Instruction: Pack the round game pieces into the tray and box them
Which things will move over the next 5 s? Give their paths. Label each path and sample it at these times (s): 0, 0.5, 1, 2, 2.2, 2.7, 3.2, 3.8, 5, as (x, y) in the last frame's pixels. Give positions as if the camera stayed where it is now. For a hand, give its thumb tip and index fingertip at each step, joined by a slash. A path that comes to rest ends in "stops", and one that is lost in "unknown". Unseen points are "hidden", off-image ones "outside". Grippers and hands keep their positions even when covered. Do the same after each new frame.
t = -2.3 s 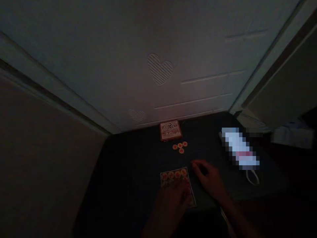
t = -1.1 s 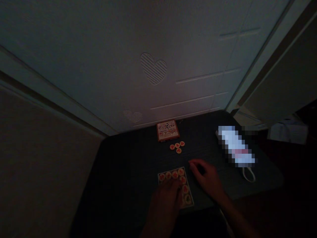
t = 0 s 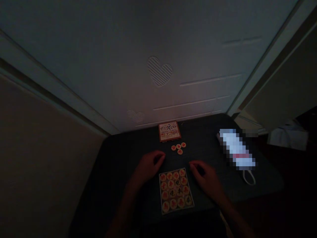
left hand: (164, 157)/(166, 157) (172, 150)/(173, 149) (173, 152)/(174, 147) (173, 153)/(175, 146) (174, 153)/(178, 145) (175, 155)/(179, 148) (175, 155)/(176, 150) (175, 155)/(175, 149) (174, 151)/(174, 148)
right hand: (192, 167)/(189, 165) (189, 159)/(187, 156) (182, 156)/(179, 145) (182, 155)/(180, 148) (182, 156)/(180, 149) (184, 153)/(182, 149) (183, 153)/(181, 148) (184, 151)/(183, 145) (187, 146)/(187, 145)

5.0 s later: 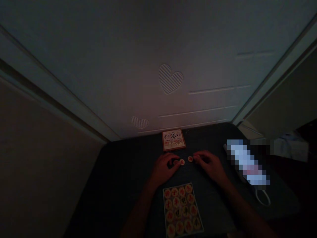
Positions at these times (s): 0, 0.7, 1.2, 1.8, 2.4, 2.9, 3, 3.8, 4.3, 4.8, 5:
round wooden chess piece: hidden (195, 154) (194, 158) (200, 195) (200, 218) (197, 222) (197, 221) (198, 222) (197, 221) (198, 223) (198, 225)
left hand: (180, 163)/(180, 159) (179, 162)/(180, 159) (178, 160)/(179, 159) (176, 159)/(178, 159) (175, 158)/(177, 158) (176, 158)/(177, 158) (176, 158)/(177, 158) (176, 158)/(177, 158) (172, 157)/(174, 157) (180, 236)/(186, 222) (180, 237)/(187, 222)
right hand: (195, 157)/(194, 156) (196, 155)/(194, 152) (193, 159)/(192, 156) (201, 199)/(199, 195) (202, 219)/(200, 218) (198, 222)/(198, 224) (198, 222)/(198, 224) (197, 222)/(198, 225) (200, 221)/(198, 223) (204, 228)/(197, 224) (199, 234)/(193, 218)

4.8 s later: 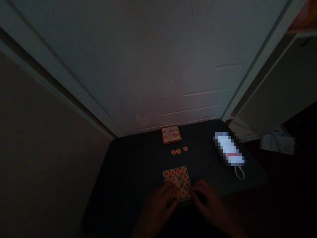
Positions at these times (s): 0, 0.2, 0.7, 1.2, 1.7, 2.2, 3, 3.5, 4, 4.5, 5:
left hand: (176, 201)/(180, 191) (176, 202)/(181, 191) (176, 203)/(181, 192) (179, 200)/(183, 192) (183, 195)/(188, 191) (168, 184)/(171, 179) (169, 182)/(171, 177) (163, 178)/(166, 176) (166, 173)/(169, 172) (168, 163)/(171, 163) (173, 156)/(173, 150)
right hand: (193, 194)/(188, 193) (190, 199)/(185, 189) (189, 204)/(182, 192) (192, 191)/(187, 186) (191, 190)/(187, 182) (187, 181)/(187, 178) (182, 176)/(181, 161) (184, 170)/(182, 161) (182, 172)/(181, 162) (186, 168)/(184, 163) (186, 151)/(185, 149)

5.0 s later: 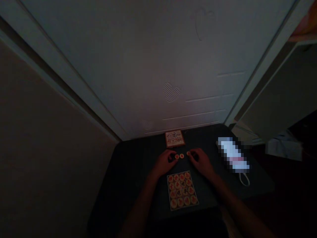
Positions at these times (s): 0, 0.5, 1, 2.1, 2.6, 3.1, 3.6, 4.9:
round wooden chess piece: (189, 153) (188, 155) (188, 156) (188, 156) (191, 154) (193, 153) (191, 154) (190, 160)
right hand: (190, 155)/(189, 153) (190, 158)/(187, 155) (189, 160)/(186, 154) (190, 159)/(186, 154) (191, 156)/(190, 151) (192, 156)/(191, 151) (191, 156)/(190, 153) (192, 162)/(187, 157)

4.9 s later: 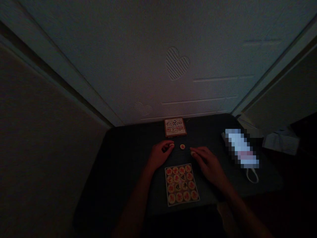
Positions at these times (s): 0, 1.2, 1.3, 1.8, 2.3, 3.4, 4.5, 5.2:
round wooden chess piece: (172, 145) (172, 146) (172, 146) (172, 146) (171, 144) (166, 141) (187, 182) (186, 179)
round wooden chess piece: (193, 152) (179, 187) stops
left hand: (173, 147)/(174, 143) (173, 147)/(175, 144) (173, 147)/(175, 144) (173, 147)/(175, 144) (171, 145)/(174, 142) (168, 141)/(167, 138) (187, 186)/(190, 183) (186, 181)/(187, 180)
right hand: (195, 154)/(190, 149) (181, 186)/(179, 188) (181, 185)/(180, 188) (189, 174)/(187, 174) (184, 150)/(183, 146) (184, 147)/(183, 145) stops

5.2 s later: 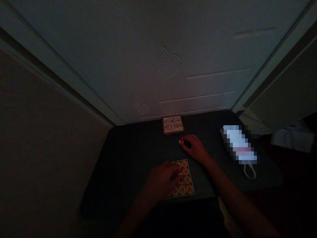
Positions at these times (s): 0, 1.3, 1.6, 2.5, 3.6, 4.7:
left hand: (180, 176)/(182, 175) (180, 176)/(181, 171) (181, 177)/(183, 171) (179, 142)/(177, 141) stops

